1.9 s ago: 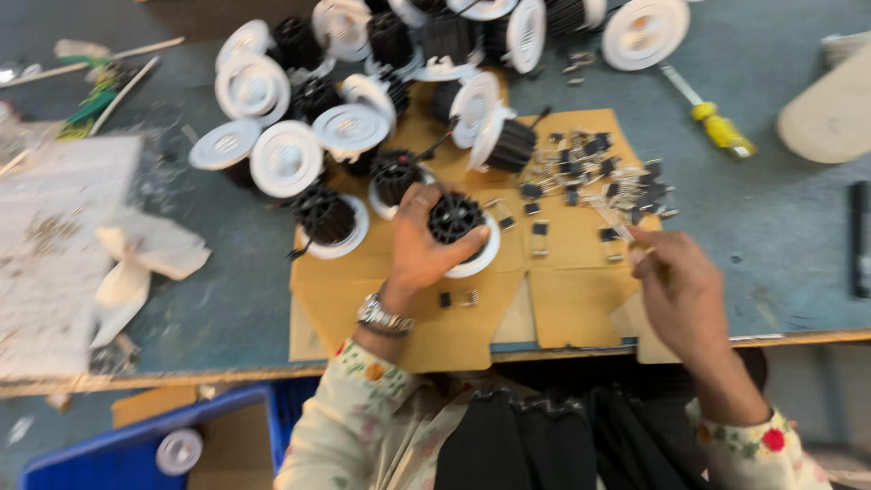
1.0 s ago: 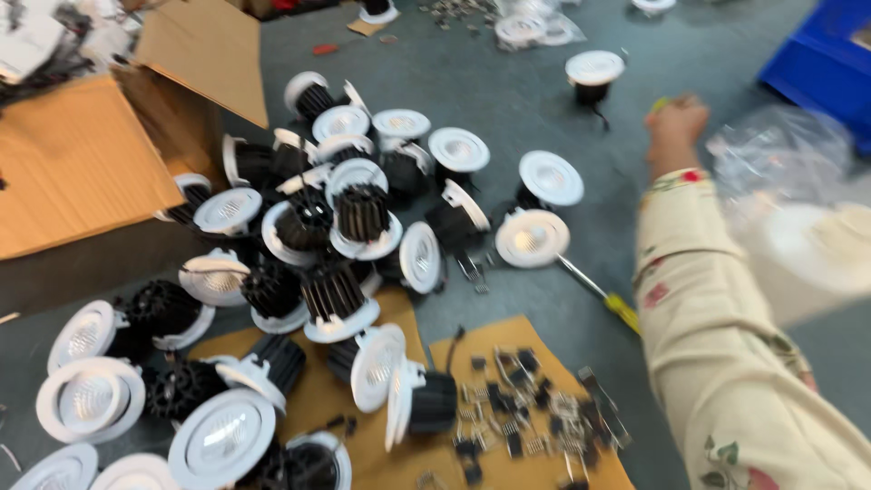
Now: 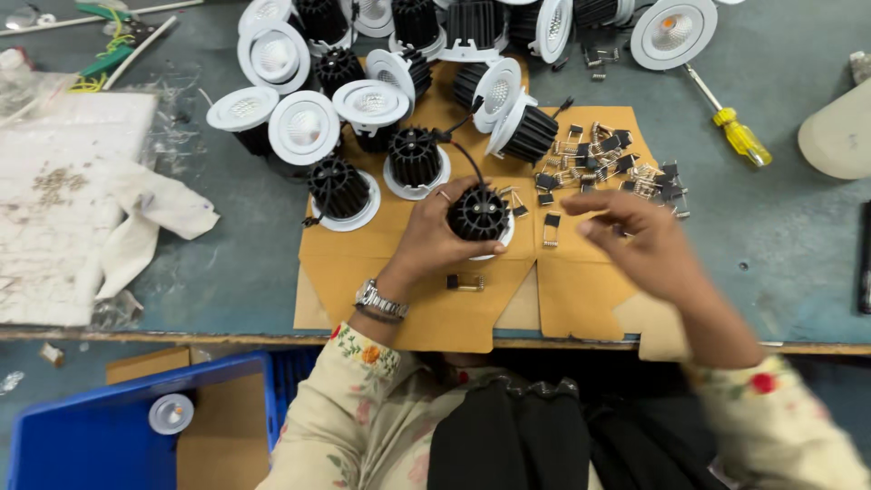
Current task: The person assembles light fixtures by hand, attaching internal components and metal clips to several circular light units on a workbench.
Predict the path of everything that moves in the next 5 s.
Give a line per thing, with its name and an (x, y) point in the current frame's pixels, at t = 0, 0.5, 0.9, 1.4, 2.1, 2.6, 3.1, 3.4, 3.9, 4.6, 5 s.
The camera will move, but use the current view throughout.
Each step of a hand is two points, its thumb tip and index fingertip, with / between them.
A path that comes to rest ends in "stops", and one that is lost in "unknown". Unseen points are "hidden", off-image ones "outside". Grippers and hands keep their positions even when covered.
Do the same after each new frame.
round white downlight with black heat sink: (480, 219) (482, 236) (484, 240) (465, 240) stops
metal spring clip with black tab: (514, 201) (514, 201) (522, 209) (562, 234) (595, 268) (597, 244) (573, 282) (560, 303) (539, 336) stops
left hand: (503, 251)/(482, 182) (493, 269)/(494, 198) (496, 277)/(488, 184) (544, 259)/(540, 211) (598, 244)/(572, 262) (576, 233)/(573, 249) (572, 264)/(557, 270) (563, 283)/(544, 272) (554, 352)/(526, 346) (540, 341)/(520, 347) (525, 328)/(533, 345)
right hand: (579, 226)/(569, 203) (513, 257)/(516, 238) (519, 216)/(531, 208) (585, 246)/(583, 239) (591, 270)/(596, 266) (608, 241)/(606, 243) (583, 256)/(576, 254) (562, 282)/(555, 277) (550, 336)/(547, 328) (542, 332)/(534, 318) (547, 325)/(546, 320)

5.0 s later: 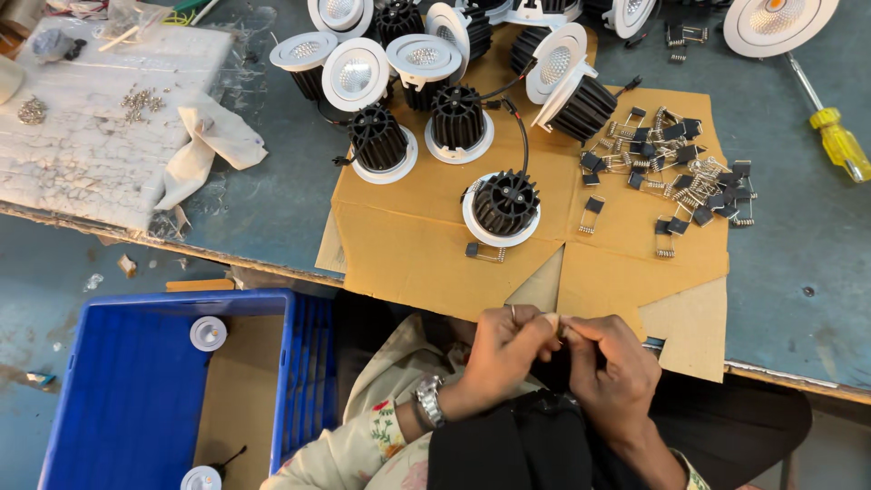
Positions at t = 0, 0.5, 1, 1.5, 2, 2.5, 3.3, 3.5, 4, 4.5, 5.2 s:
round white downlight with black heat sink: (504, 207) (504, 207) (525, 219) (613, 295) (613, 296) (626, 280) (610, 286) (602, 284) (607, 303) (601, 311) (590, 321)
metal spring clip with black tab: (561, 327) (574, 332) (586, 336) (612, 358) (617, 364) (653, 337) hidden hidden hidden (609, 344) (580, 351)
left hand: (550, 320)/(557, 340) (570, 328)/(552, 339) (522, 215)/(560, 197) (591, 321)/(645, 309) (612, 327)/(634, 320) (682, 353)/(645, 333) (648, 341)/(624, 329) (641, 339)/(613, 331) (642, 342)/(613, 329) (591, 331)/(619, 319) (572, 336)/(618, 308)
right hand: (574, 321)/(573, 316) (568, 346)/(577, 325) (583, 353)/(587, 335) (615, 368)/(610, 357) (623, 366)/(629, 376) (640, 348)/(656, 356) (617, 349)/(630, 337) (619, 352)/(632, 348) (603, 353)/(617, 345) (603, 356)/(597, 340) (590, 362)/(577, 353)

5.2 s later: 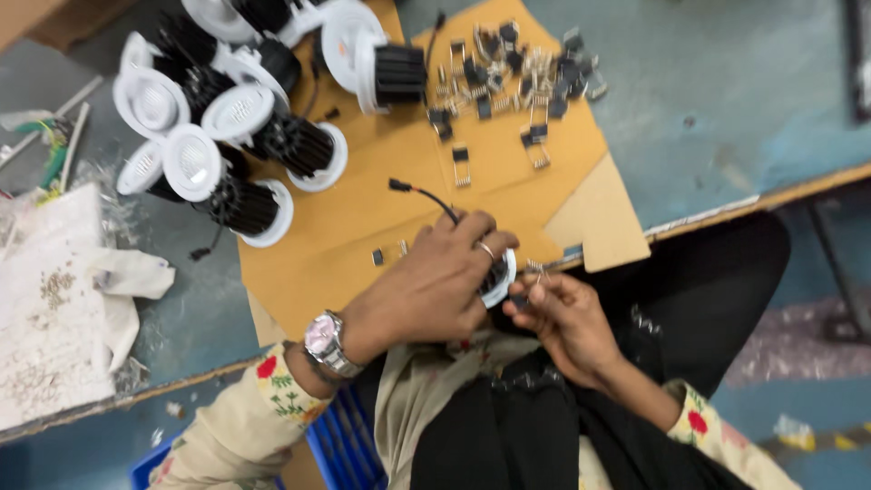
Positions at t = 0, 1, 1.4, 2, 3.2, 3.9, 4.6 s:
round white downlight with black heat sink: (487, 269) (477, 253) (471, 254) (479, 255) (484, 256) (497, 256) (504, 252)
left hand: (476, 294)/(508, 241) (532, 274)/(512, 249) (524, 283)/(521, 260) (516, 273)/(516, 257) (510, 276)/(509, 259) (516, 262)/(515, 250) (517, 249)/(519, 238)
right hand: (540, 288)/(527, 284) (530, 298)/(521, 305) (529, 309)/(527, 309) (528, 286)/(531, 276) (533, 267)/(534, 267) (543, 291)/(533, 283) (537, 292)/(527, 282)

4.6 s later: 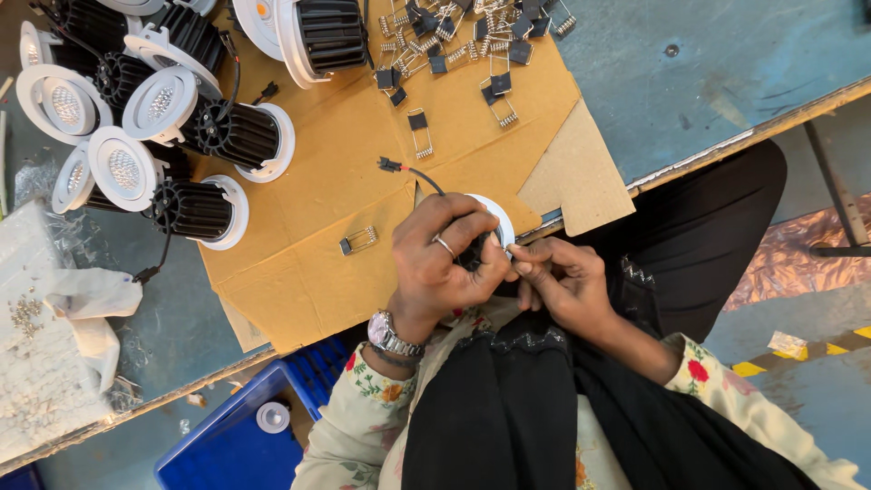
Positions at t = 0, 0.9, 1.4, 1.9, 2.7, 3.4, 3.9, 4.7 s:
round white downlight with black heat sink: (475, 237) (459, 237) (276, 298) (151, 368) (231, 374) (203, 338) (152, 321) (164, 322)
left hand: (490, 231)/(490, 220) (502, 226)/(488, 207) (361, 332)/(292, 310) (245, 347)/(188, 370) (304, 319)/(213, 314) (292, 301)/(219, 300) (201, 284)/(166, 316) (217, 290)/(167, 302)
right hand: (521, 263)/(510, 252) (517, 267)/(509, 254) (526, 245)/(535, 225) (454, 253)/(481, 284) (433, 229)/(434, 192) (389, 257)/(362, 246) (365, 273)/(338, 255) (364, 288)/(335, 265)

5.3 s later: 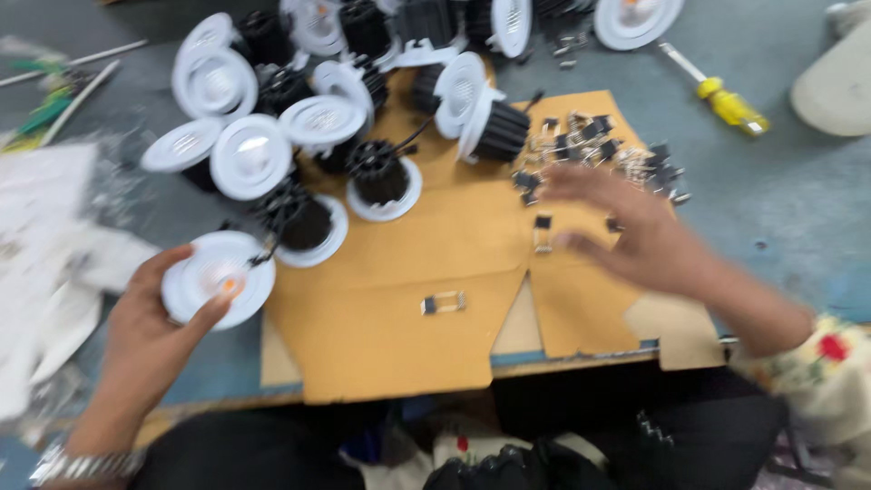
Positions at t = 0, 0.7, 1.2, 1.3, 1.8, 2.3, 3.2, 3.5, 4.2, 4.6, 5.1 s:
round white downlight with black heat sink: (219, 282) (143, 260) (141, 251) stops
round white downlight with black heat sink: (302, 223) (302, 223) (325, 231) (344, 244) (420, 284) (423, 280) (423, 280) (423, 280) (452, 304) (466, 319) (473, 326)
metal spring clip with black tab: (442, 302) (442, 302) (442, 302) (442, 302) (490, 335) (479, 385) hidden hidden (502, 383) (518, 369) (516, 357)
left hand: (223, 305)/(189, 257) (135, 260)/(125, 244) (328, 271)/(317, 190) (337, 289)/(330, 202) (417, 316)/(406, 298) (469, 357)/(477, 370) (480, 350)/(488, 374) (487, 371)/(462, 393) (449, 332)/(472, 281) (450, 354)/(506, 310) (498, 371)/(500, 327)
right hand: (565, 241)/(549, 199) (562, 170)/(546, 124) (483, 319)/(459, 283) (463, 307)/(451, 272) (500, 344)/(493, 327) (494, 383)/(480, 379) (509, 329)/(511, 327) (490, 393)/(492, 366) (506, 391)/(496, 374) (526, 373)/(512, 365) (516, 372)/(504, 366)

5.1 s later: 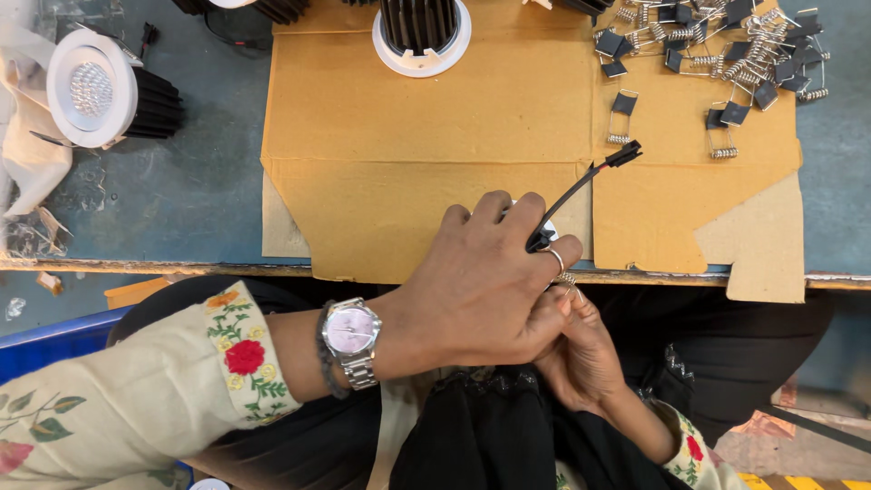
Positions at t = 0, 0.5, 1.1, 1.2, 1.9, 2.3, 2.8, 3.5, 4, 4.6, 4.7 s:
round white downlight with black heat sink: (524, 248) (519, 246) (496, 240) (496, 238) (493, 239) (494, 238) (511, 252) (520, 255) (523, 257) (532, 259) (532, 257)
metal spring clip with black tab: (563, 283) hidden hidden hidden hidden hidden hidden hidden hidden (552, 308) (551, 309)
left hand: (550, 307)/(560, 253) (558, 301)/(559, 257) (552, 296)/(553, 257) (550, 297)/(552, 260) (547, 298)/(563, 258) (558, 294)/(559, 260) (539, 299)/(550, 268) (554, 301)/(553, 263) (561, 290)/(552, 255) (555, 281)/(552, 249) (558, 283)/(555, 247)
right hand: (561, 300)/(546, 290) (546, 296)/(539, 298) (539, 304)/(531, 296) (536, 304)/(531, 296) (527, 314)/(522, 288) (544, 310)/(547, 304) (549, 303)/(560, 292) (564, 281)/(571, 285) (566, 291)/(570, 287) (560, 301)/(558, 288) (555, 302)/(553, 289)

